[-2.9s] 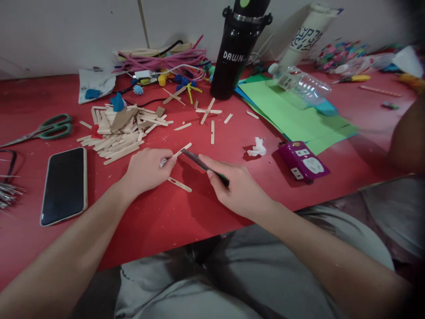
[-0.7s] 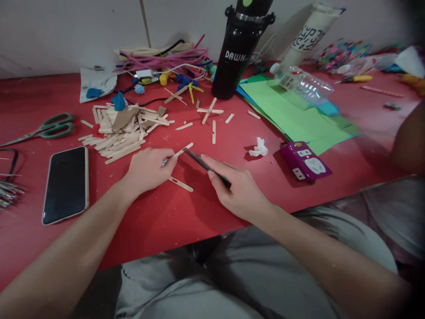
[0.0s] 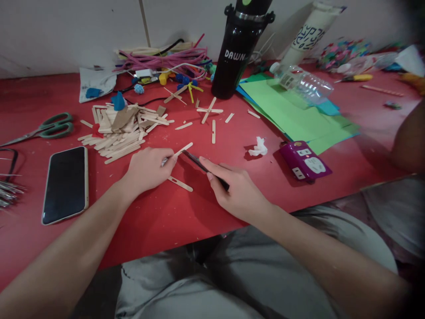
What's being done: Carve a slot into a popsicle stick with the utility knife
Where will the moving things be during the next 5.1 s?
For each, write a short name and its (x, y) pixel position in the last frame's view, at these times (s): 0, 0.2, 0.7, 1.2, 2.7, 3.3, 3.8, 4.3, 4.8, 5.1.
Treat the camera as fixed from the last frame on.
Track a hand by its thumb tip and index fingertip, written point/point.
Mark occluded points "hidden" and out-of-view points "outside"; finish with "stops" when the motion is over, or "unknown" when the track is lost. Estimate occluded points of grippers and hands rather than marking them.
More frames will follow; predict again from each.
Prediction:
green and black utility knife: (208, 171) (208, 171) (208, 170) (208, 171) (207, 172) (207, 171) (206, 172) (206, 173) (206, 173) (215, 155)
right hand: (214, 177)/(200, 158) (214, 177)/(200, 158) (214, 176)/(200, 156) (213, 178)/(199, 159) (213, 178)/(198, 159) (212, 176)/(199, 158) (213, 178)/(198, 159) (214, 180)/(198, 159) (213, 180)/(198, 161) (214, 164)/(211, 142)

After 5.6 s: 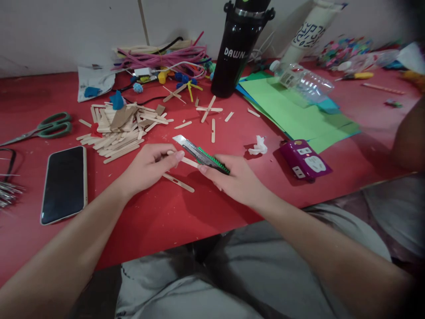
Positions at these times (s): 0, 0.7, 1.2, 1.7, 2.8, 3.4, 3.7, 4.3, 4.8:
green and black utility knife: (204, 157) (204, 171) (204, 171) (201, 172) (198, 171) (197, 171) (197, 171) (198, 170) (203, 165)
wooden popsicle stick: (184, 159) (169, 154) stops
left hand: (185, 153)/(169, 169) (165, 143)/(149, 156) (166, 143)/(151, 155) (167, 143)/(152, 156) (168, 142)/(156, 156) (168, 142)/(156, 157) (167, 141)/(156, 157) (166, 143)/(156, 156) (165, 141)/(151, 153)
right hand: (200, 166)/(214, 178) (206, 179)/(196, 162) (205, 180)/(194, 163) (207, 180)/(190, 159) (205, 178)/(187, 156) (204, 178)/(185, 155) (203, 178)/(186, 155) (204, 178)/(189, 158) (205, 173)/(195, 153)

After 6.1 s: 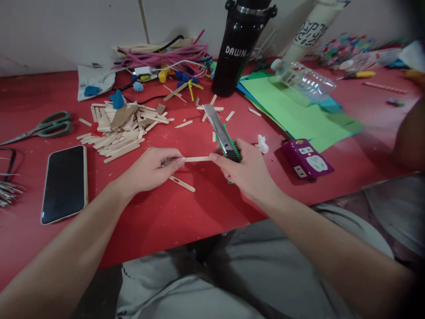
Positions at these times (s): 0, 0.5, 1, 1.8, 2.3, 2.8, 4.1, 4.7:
green and black utility knife: (224, 139) (208, 163) (207, 168) (203, 170) (202, 169) (204, 170) (203, 171) (211, 167)
wooden popsicle stick: (193, 159) (181, 149) stops
left hand: (186, 162)/(181, 170) (175, 152)/(169, 162) stops
right hand: (211, 153)/(220, 156) (208, 169)/(203, 167) (211, 174)/(200, 159) (210, 180)/(196, 155) (209, 180)/(196, 155) (211, 178)/(198, 155) (211, 181)/(197, 156) (214, 175)/(202, 154)

